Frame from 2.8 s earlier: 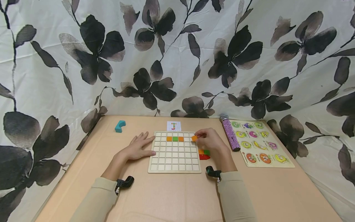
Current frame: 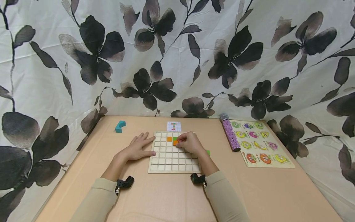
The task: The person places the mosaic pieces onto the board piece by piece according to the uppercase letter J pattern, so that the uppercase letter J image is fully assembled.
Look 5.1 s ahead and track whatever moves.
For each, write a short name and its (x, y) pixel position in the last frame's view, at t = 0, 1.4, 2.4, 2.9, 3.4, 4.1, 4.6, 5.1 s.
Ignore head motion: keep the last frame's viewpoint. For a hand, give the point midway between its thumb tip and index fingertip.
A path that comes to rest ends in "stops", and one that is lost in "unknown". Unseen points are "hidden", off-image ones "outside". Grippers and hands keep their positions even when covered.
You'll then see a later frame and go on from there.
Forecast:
right hand: (175, 144) (174, 145) (181, 138) (188, 141) (196, 141) (204, 147) (205, 152) (205, 153)

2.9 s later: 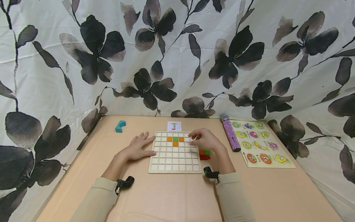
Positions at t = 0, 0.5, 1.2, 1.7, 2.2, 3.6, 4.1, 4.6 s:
right hand: (188, 141) (196, 141) (204, 147) (205, 152) (205, 153) (206, 152) (206, 149) (205, 147)

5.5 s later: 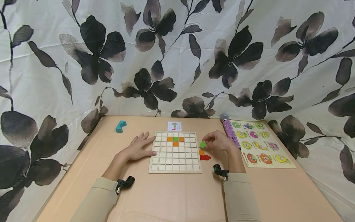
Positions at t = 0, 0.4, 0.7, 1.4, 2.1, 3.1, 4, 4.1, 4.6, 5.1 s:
green square mosaic tile: (203, 145) (200, 142) (197, 140) (191, 140) (184, 142) (178, 147) (176, 149) stops
right hand: (203, 146) (201, 142) (198, 141) (191, 141) (184, 144) (177, 148) (175, 151) stops

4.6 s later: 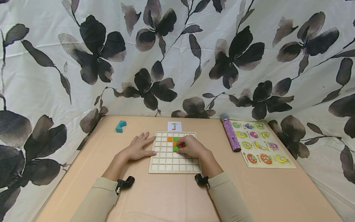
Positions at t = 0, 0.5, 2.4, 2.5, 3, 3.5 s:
right hand: (175, 151) (175, 151) (190, 140) (192, 140) (197, 143) (199, 149)

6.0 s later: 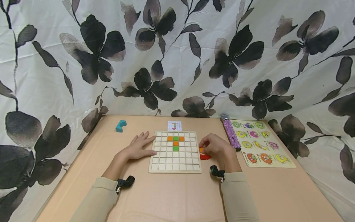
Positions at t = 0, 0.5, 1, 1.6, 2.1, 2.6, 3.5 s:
orange square mosaic tile: (201, 150) (202, 149) (202, 149) (199, 145) (195, 144) (190, 144) (183, 148)
right hand: (201, 151) (201, 151) (201, 149) (199, 144) (196, 145) (190, 146) (183, 150)

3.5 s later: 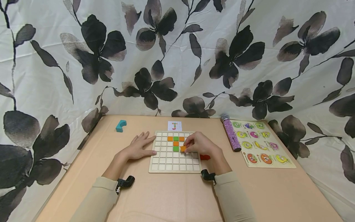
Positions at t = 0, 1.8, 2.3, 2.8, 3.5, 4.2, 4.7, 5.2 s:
orange square mosaic tile: (183, 149) (176, 154) stops
right hand: (183, 151) (176, 157) (176, 157) (176, 157) (182, 145) (192, 145) (199, 149) (204, 157)

